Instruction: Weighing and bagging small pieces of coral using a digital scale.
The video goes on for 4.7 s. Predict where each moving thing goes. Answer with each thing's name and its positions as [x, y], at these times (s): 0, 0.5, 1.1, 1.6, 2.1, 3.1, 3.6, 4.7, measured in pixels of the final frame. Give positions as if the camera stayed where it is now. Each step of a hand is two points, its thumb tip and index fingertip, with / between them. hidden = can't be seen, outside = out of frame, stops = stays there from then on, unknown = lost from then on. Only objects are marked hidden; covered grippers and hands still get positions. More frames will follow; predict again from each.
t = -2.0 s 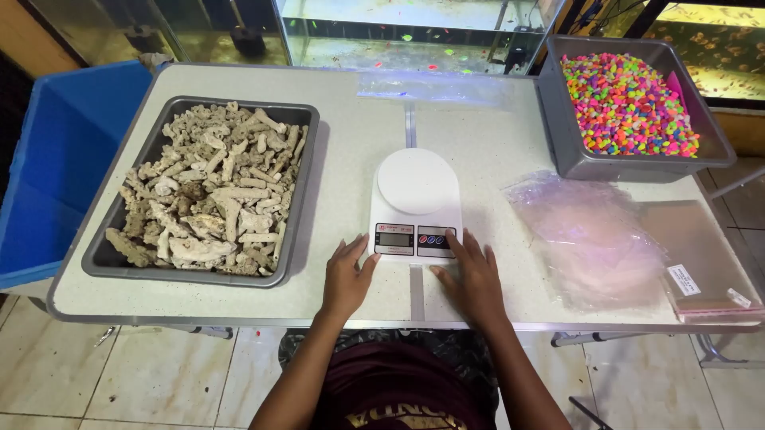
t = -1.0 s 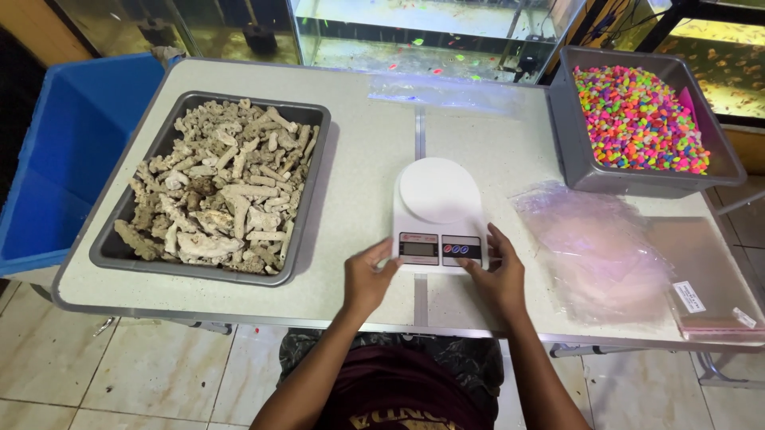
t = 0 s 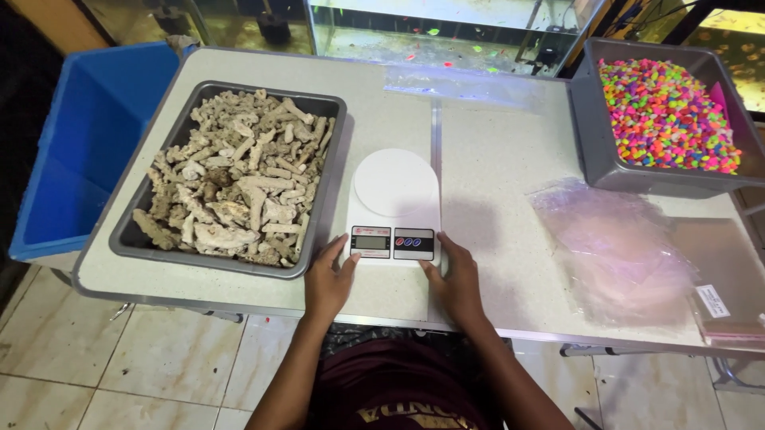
left hand: [357, 253]/[346, 234] [357, 256]/[347, 234] [368, 264]/[357, 237] [365, 264]/[364, 244] [354, 256]/[351, 239] [363, 256]/[353, 235] [385, 276]/[380, 251] [427, 319]/[425, 255]
right hand: [423, 264]/[441, 235] [420, 272]/[440, 241] [426, 267]/[445, 237] [436, 269]/[457, 241] [401, 272]/[414, 234] [396, 272]/[404, 246] [403, 273]/[417, 246] [408, 272]/[415, 244]

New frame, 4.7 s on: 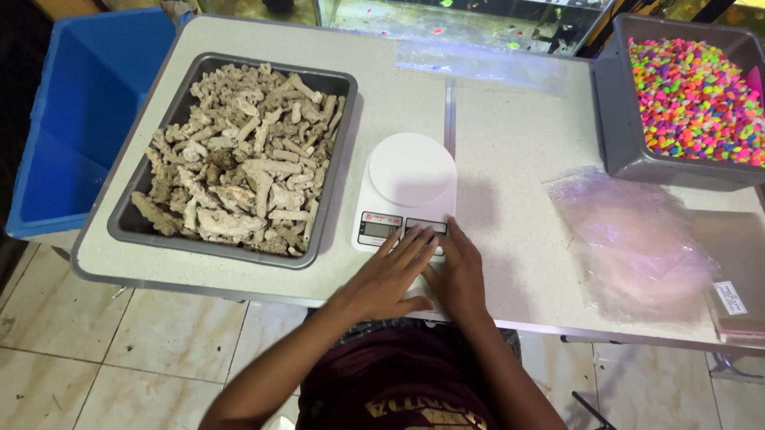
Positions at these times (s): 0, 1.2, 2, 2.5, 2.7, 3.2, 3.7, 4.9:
left hand: [439, 312]/[438, 246] [384, 257]/[379, 228] [389, 258]/[358, 218] [387, 258]/[347, 218] [386, 257]/[352, 219] [386, 256]/[354, 219] [383, 255]/[354, 217] [390, 256]/[355, 219]
right hand: [418, 261]/[427, 234] [446, 155]/[477, 126] [408, 226]/[418, 181] [419, 270]/[456, 229] [416, 272]/[454, 230] [417, 270]/[457, 230] [419, 271]/[453, 231] [612, 241]/[608, 237]

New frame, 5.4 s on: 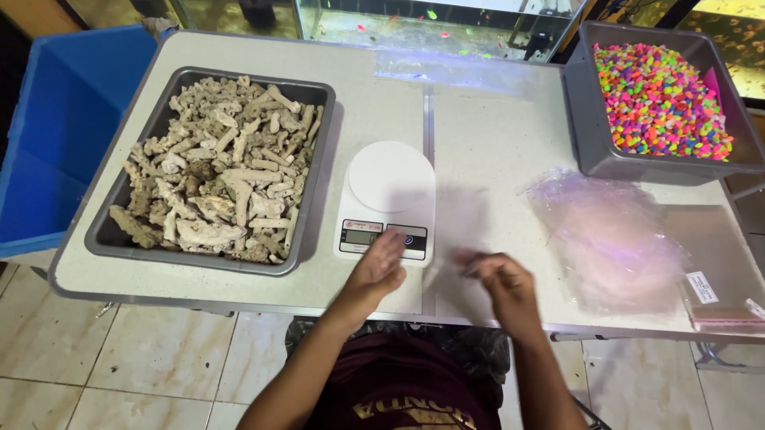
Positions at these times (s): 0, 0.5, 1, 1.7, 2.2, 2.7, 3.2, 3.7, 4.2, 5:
white digital kitchen scale: [388, 204] [388, 204] [388, 204] [388, 204] [388, 204] [388, 204] [388, 204] [388, 204] [379, 229] [380, 229]
clear plastic bag: [452, 245] [416, 240] [388, 229] [389, 221] [396, 216] [400, 225] [401, 213] [395, 224] [387, 227] [391, 212]
left hand: [409, 273]/[395, 231] [385, 243]/[382, 222] [393, 238]/[348, 216] [392, 231]/[382, 238] [387, 233]/[385, 230] [375, 225]/[374, 229] [411, 262]/[397, 202] [392, 289]/[386, 197] [389, 300]/[384, 205] [396, 260]/[388, 172]
right hand: [476, 266]/[467, 268] [456, 267]/[455, 241] [414, 244]/[420, 247] [392, 252]/[400, 250] [413, 235]/[419, 212] [431, 236]/[429, 227] [407, 239]/[403, 210] [395, 244]/[409, 203] [405, 249]/[397, 225] [400, 227]/[395, 197]

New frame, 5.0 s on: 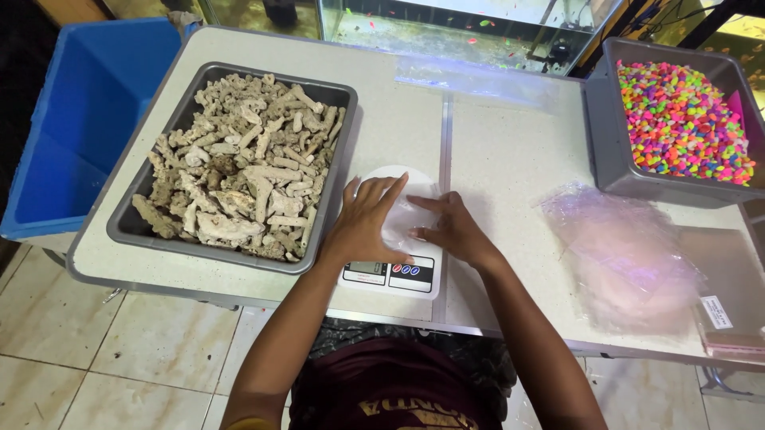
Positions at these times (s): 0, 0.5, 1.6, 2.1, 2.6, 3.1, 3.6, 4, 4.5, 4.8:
clear plastic bag: [408, 215] [417, 205] [408, 211] [406, 212] [405, 214] [406, 204] [417, 191] [414, 186] [413, 190] [409, 198]
small coral fragment: hidden hidden [454, 205] [428, 215] [415, 212] [407, 204] [403, 203] [397, 200] [394, 200] [390, 201]
left hand: [410, 263]/[407, 175] [408, 251]/[399, 183] [411, 256]/[395, 170] [411, 256]/[401, 173] [409, 253]/[405, 178] [415, 232]/[386, 156] [408, 164]/[411, 154] [396, 147]/[393, 139] [380, 176]/[373, 148] [378, 190]/[383, 161]
right hand: [416, 230]/[412, 199] [321, 203]/[327, 186] [451, 213]/[457, 196] [428, 224]/[426, 208] [415, 209]/[412, 207] [425, 198]/[418, 197] [441, 176]/[429, 178] [456, 176]/[447, 180] [415, 216]/[459, 153] [416, 216]/[422, 176]

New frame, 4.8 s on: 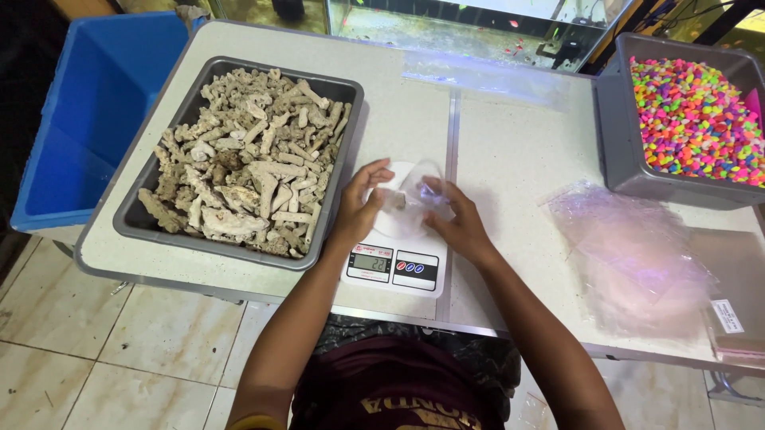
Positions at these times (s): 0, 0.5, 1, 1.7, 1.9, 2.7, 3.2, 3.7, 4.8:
clear plastic bag: [414, 198] [419, 182] [420, 182] [422, 186] [422, 180] [416, 198] [419, 210] stops
left hand: [382, 190]/[388, 160] [389, 190]/[391, 189] [385, 195]/[386, 187] [404, 208]/[399, 189] [391, 192]/[393, 189] [373, 194]/[384, 186] [371, 217]/[376, 200] [320, 308]/[323, 300] [279, 192]/[263, 173]
right hand: [420, 216]/[427, 176] [428, 180]/[421, 192] [435, 183]/[430, 182] [438, 186]/[434, 187] [438, 185]/[436, 188] [437, 201]/[439, 190] [462, 225]/[473, 186] [410, 318]/[418, 326] [398, 325]/[398, 322]

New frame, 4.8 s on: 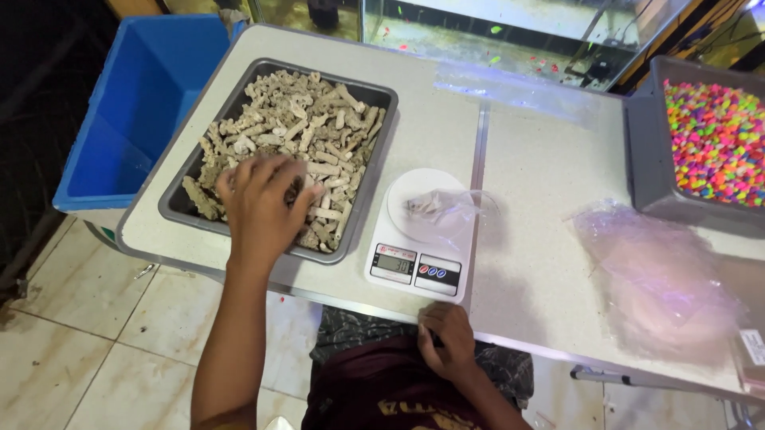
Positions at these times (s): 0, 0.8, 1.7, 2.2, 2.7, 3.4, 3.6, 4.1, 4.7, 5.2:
clear plastic bag: [447, 211] [447, 211] [454, 200] [453, 194] [445, 199] [441, 200] [440, 202] [438, 199] [437, 184] [433, 204]
branched coral piece: hidden [388, 255] [469, 206] [453, 194] [447, 207] [441, 209] [439, 211] [436, 207] [432, 194] [436, 213]
left hand: [318, 187]/[304, 168] [386, 273]/[375, 248] [430, 213]/[434, 204] [433, 202]/[434, 198] [428, 194]/[428, 191] [416, 179]/[420, 175] [416, 175]/[417, 174] [425, 171]/[427, 175] [409, 165]/[415, 170] [437, 199]/[417, 184]
right hand: [420, 325]/[421, 323] [426, 330]/[439, 287] [488, 218]/[486, 213] [472, 206]/[466, 202] [458, 209]/[451, 204] [464, 210]/[457, 201] [458, 225]/[448, 215] [455, 226]/[441, 205] [456, 211]/[461, 203] [465, 226]/[462, 215]

